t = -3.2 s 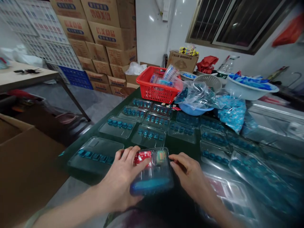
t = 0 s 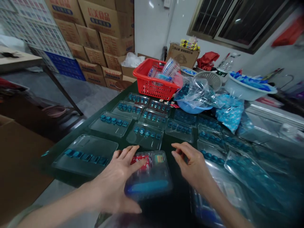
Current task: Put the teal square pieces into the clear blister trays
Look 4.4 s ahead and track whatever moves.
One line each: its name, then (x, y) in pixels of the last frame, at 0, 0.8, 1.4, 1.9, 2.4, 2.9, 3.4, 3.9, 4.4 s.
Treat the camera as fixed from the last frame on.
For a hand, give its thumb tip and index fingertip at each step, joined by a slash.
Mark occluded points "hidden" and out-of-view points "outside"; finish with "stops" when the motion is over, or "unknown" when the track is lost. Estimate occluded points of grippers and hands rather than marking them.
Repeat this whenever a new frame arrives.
clear blister lid with teal squares: (180, 130) (179, 128) (154, 127) (119, 142) (133, 150) (153, 165) (168, 137) (136, 147) (145, 157)
left hand: (137, 208)/(149, 163) (144, 130)/(146, 125) (155, 147)/(144, 116) (104, 141)/(125, 127) (134, 157)/(148, 134) (156, 197)/(163, 153) (159, 163)/(156, 117) (124, 134)/(147, 131) (151, 184)/(159, 141)
right hand: (176, 153)/(171, 146) (177, 136)/(176, 136) (162, 142)/(162, 146) (124, 149)/(122, 150) (189, 179)/(183, 172) (190, 182)/(183, 175) (183, 158)/(184, 144) (138, 186)/(143, 163) (188, 182)/(189, 165)

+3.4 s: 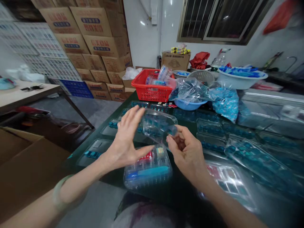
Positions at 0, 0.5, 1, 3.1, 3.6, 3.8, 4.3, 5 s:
clear blister lid with teal squares: (160, 127) (136, 139) (144, 145) (231, 181) (224, 181) stops
blister tray with red item and blue pen: (148, 166) (148, 166) (148, 166) (229, 181) (223, 180) stops
blister tray with red item and blue pen: hidden hidden hidden (160, 150) (152, 168) (153, 169) (154, 171) (146, 175)
left hand: (153, 145)/(145, 111) (125, 126)/(144, 126) (147, 159)/(152, 130) (258, 221)/(244, 163) (151, 189)/(158, 148) (145, 195)/(157, 156) (142, 199)/(159, 161) (141, 141)/(144, 131)
right hand: (170, 139)/(170, 129) (139, 164)/(141, 146) (178, 159)/(178, 145) unknown

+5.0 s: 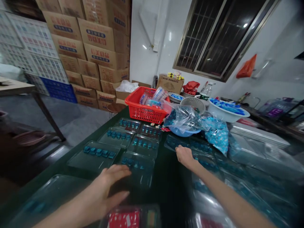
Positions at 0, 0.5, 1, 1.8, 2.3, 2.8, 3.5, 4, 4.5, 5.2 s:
clear blister lid with teal squares: (178, 144) (164, 152) (106, 187) outside outside outside (123, 212) outside (107, 218) outside
left hand: (126, 191)/(133, 172) (137, 180)/(137, 161) (87, 200)/(111, 161) outside/(150, 198) outside/(159, 189) outside/(173, 216) (112, 181)/(139, 171) (95, 196)/(142, 183) (80, 191)/(134, 170) outside/(160, 219)
right hand: (178, 153)/(179, 153) (170, 160)/(171, 162) outside outside outside/(181, 225) outside/(161, 218) outside outside/(134, 225) outside outside/(181, 216)

